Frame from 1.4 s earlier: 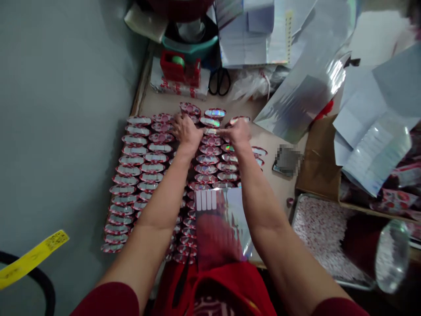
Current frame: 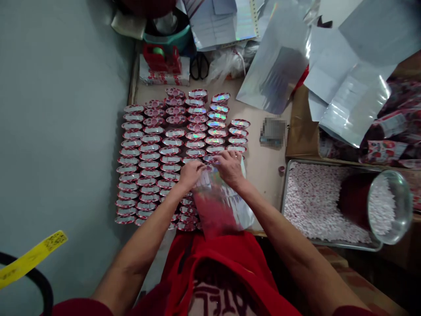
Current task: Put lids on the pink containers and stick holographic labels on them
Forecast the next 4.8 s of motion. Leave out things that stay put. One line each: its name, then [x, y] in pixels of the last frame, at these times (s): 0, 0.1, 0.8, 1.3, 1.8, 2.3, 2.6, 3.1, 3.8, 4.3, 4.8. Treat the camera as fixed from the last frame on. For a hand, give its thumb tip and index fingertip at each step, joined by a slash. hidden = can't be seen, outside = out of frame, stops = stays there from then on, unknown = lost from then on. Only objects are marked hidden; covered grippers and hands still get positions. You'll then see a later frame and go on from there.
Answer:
holographic label strip: hidden hidden [211, 176] [206, 151] [198, 123] [197, 119] stops
left hand: [204, 167]/[206, 168] [204, 167]/[206, 169] [205, 167]/[206, 167] [198, 142]/[200, 148] [190, 121]/[189, 123] [190, 118]/[189, 120] [189, 117]/[178, 110] [194, 127]/[198, 134] [188, 125]/[188, 128] [190, 126]/[187, 127] [204, 156]/[201, 153]
right hand: [216, 163]/[213, 161] [213, 166]/[208, 161] [209, 173]/[214, 177] [209, 146]/[215, 152] [205, 121]/[207, 126] [204, 117]/[205, 120] [206, 117]/[215, 112] [198, 110]/[207, 115] [203, 125]/[209, 122] [205, 126]/[210, 120] [219, 144]/[218, 143]

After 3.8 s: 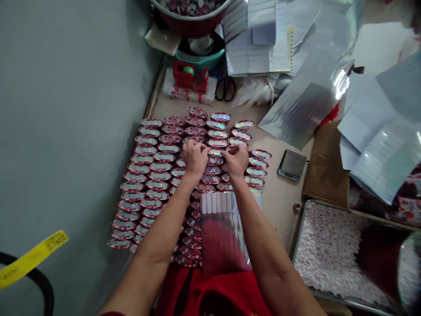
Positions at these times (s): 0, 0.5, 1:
left hand: [207, 149]/[206, 151] [209, 149]/[205, 150] [221, 186]/[217, 181]
right hand: [224, 152]/[230, 150] [224, 152]/[230, 146] [239, 176]/[238, 174]

